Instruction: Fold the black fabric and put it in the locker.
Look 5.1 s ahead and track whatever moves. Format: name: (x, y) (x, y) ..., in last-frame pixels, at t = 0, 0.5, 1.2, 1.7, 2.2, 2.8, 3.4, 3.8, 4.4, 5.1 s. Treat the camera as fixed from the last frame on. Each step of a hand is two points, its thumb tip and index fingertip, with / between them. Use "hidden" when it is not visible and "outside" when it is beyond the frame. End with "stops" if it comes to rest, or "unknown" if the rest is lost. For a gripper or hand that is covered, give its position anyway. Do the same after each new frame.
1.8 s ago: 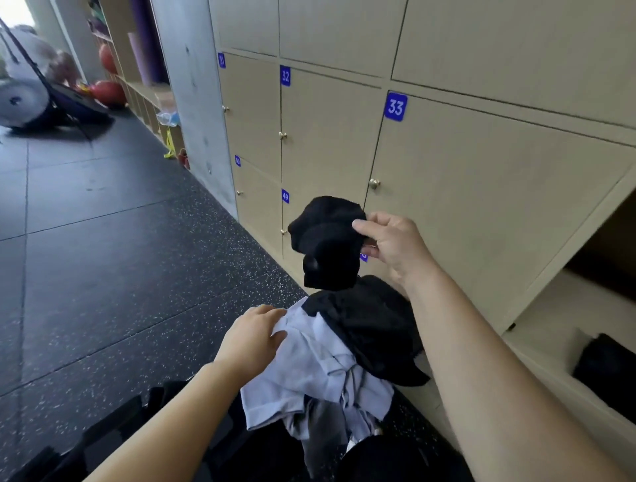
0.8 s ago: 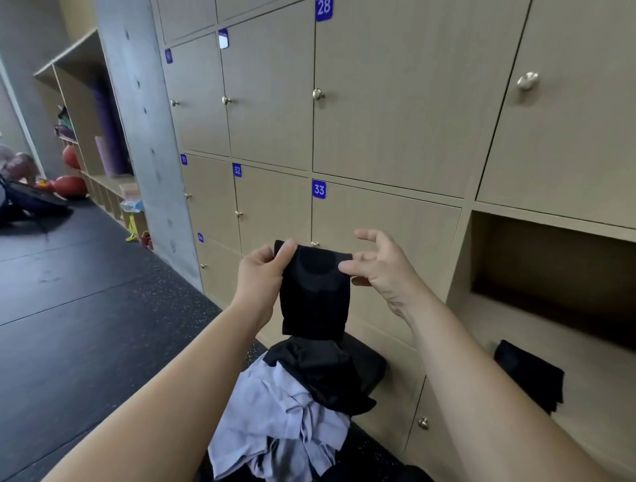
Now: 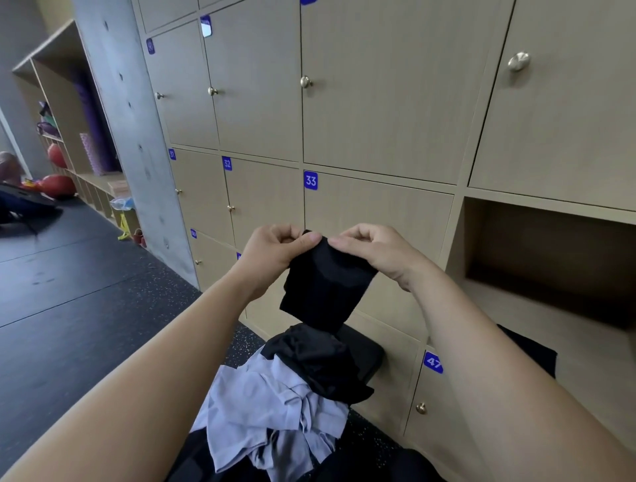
black fabric sleeve: (326, 282) (349, 269) (455, 319) (521, 344) (518, 356) (516, 360) (518, 362) (526, 353) stops
left hand: (319, 236)/(309, 248) (332, 269)/(331, 266) (450, 293)/(458, 290) (506, 326)/(503, 318) (511, 337)/(504, 320) (507, 339)/(506, 317) (512, 347)/(512, 325) (474, 333)/(467, 306) (293, 403)/(284, 372) (300, 354)/(295, 340)
right hand: (327, 241)/(333, 247) (375, 236)/(368, 245) (480, 333)/(479, 321) (554, 352)/(555, 349) (549, 356)/(552, 353) (545, 361)/(553, 342) (547, 360)/(545, 342) (503, 338)/(513, 316) (332, 394)/(340, 364) (331, 338)/(336, 328)

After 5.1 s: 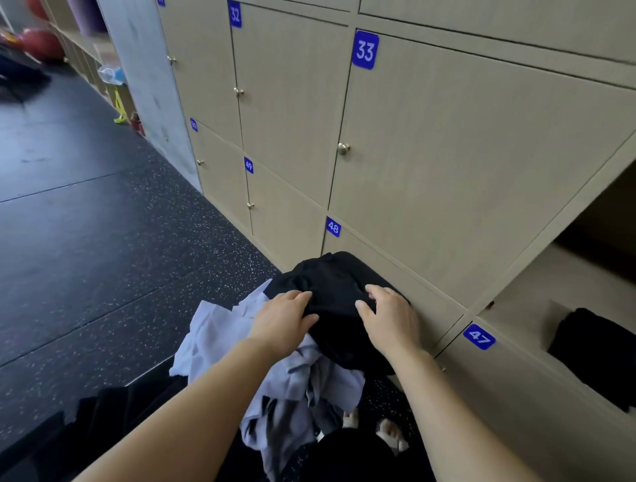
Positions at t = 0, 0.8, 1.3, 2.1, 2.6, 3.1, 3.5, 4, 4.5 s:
black fabric sleeve: hidden (334, 295) (316, 316) (320, 236) (392, 46) outside (463, 17) (439, 136) (503, 253)
left hand: (315, 311)/(310, 289) (317, 292)/(312, 295) (294, 326)/(286, 332) (283, 220)/(297, 214) outside outside outside (433, 78)/(340, 24) (566, 201)/(538, 222)
right hand: (360, 298)/(367, 282) (353, 301)/(356, 295) (337, 308)/(351, 300) (368, 222)/(368, 220) outside outside outside (574, 13)/(568, 58) (544, 281)/(529, 237)

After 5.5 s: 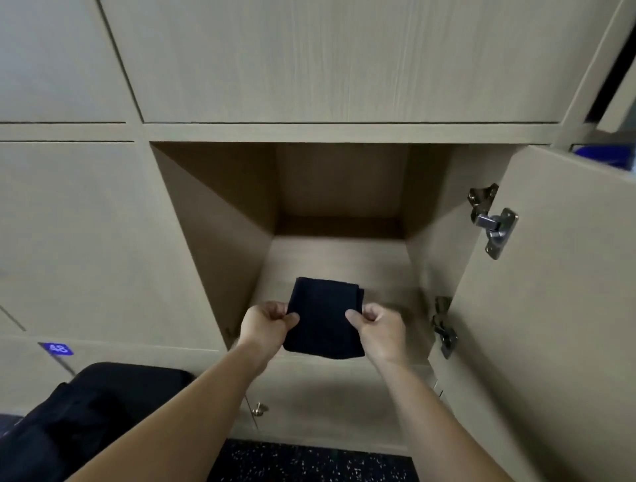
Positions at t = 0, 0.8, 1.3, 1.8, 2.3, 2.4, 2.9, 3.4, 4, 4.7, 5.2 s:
black fabric sleeve: (324, 317) (324, 311) (326, 316) (326, 314) (335, 299) stops
left hand: (294, 320)/(297, 324) (299, 301)/(301, 298) (310, 304)/(306, 277) (305, 317)/(303, 286) (146, 405)/(141, 356) (67, 471)/(65, 409) outside outside outside outside outside
right hand: (347, 312)/(355, 324) (343, 300)/(346, 297) (343, 301)/(340, 284) (339, 305)/(335, 284) (205, 374)/(214, 334) (148, 416)/(162, 368) outside outside/(21, 461) outside outside outside

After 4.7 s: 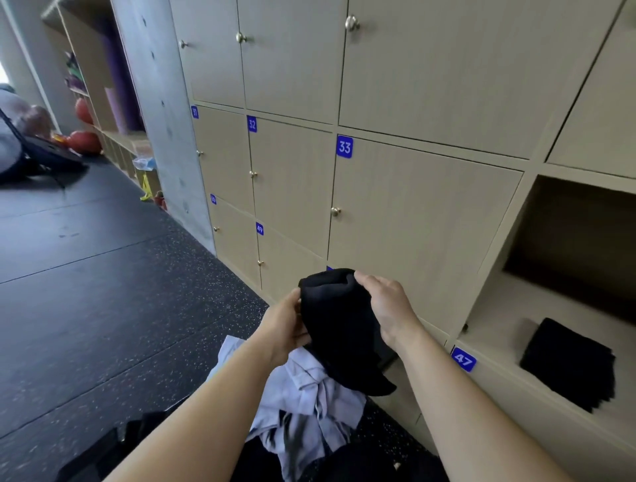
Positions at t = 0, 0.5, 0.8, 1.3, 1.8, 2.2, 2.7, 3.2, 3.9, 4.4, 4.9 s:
black fabric sleeve: (335, 308) (338, 293) (336, 284) (344, 275) (351, 276) (363, 270) (409, 264) (469, 298) (537, 366) (556, 354) (550, 368)
left hand: (307, 288)/(322, 304) (309, 274)/(302, 276) (311, 257)/(312, 239) (309, 246)/(315, 248) (343, 243)/(335, 244) (355, 242)/(352, 235) (407, 266)/(403, 255) (470, 302)/(472, 292) (537, 338)/(540, 340) (564, 324)/(569, 320) (554, 341)/(560, 332)
right hand: (353, 273)/(342, 286) (367, 265)/(366, 272) (364, 245)/(360, 256) (374, 239)/(376, 248) (380, 237)/(384, 246) (386, 256)/(383, 255) (440, 265)/(438, 257) (544, 278)/(532, 287) (608, 372)/(616, 392) (621, 350)/(616, 361) (616, 365)/(611, 370)

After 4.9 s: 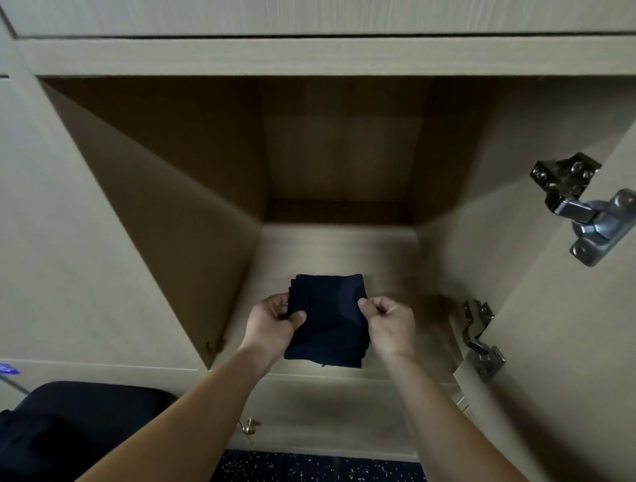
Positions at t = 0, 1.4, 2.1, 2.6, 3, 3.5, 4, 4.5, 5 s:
black fabric sleeve: (327, 316) (327, 318) (337, 295) stops
left hand: (300, 313)/(303, 298) (302, 319)/(309, 287) (149, 423)/(152, 355) outside outside outside outside unknown
right hand: (361, 300)/(357, 311) (340, 317)/(345, 288) (242, 369)/(255, 326) outside outside outside outside unknown

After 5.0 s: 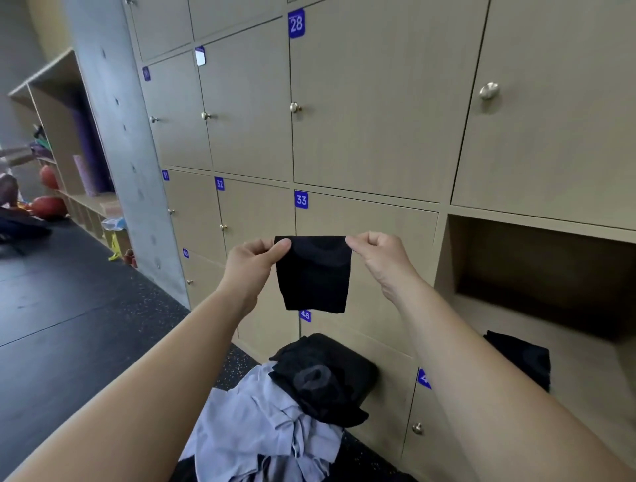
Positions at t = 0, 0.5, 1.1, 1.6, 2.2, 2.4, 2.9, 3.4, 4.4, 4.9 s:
black fabric sleeve: (314, 273) (324, 252) (343, 242) (360, 286) (478, 340) (518, 355) (537, 341) (524, 351) (521, 354) (524, 360)
left hand: (288, 242)/(289, 253) (297, 215)/(297, 224) (332, 260)/(302, 215) (343, 265)/(321, 249) (446, 325)/(441, 336) (470, 339)/(471, 351) (506, 328)/(504, 333) (498, 339)/(496, 344) (494, 350)/(493, 333) (406, 356)/(403, 333)
right hand: (346, 237)/(350, 247) (359, 212)/(362, 218) (350, 234)/(349, 239) (378, 304)/(377, 299) (494, 362)/(500, 360) (537, 372)/(539, 369) (559, 350)/(559, 345) (545, 362)/(547, 358) (546, 359)/(542, 343) (460, 355)/(459, 339)

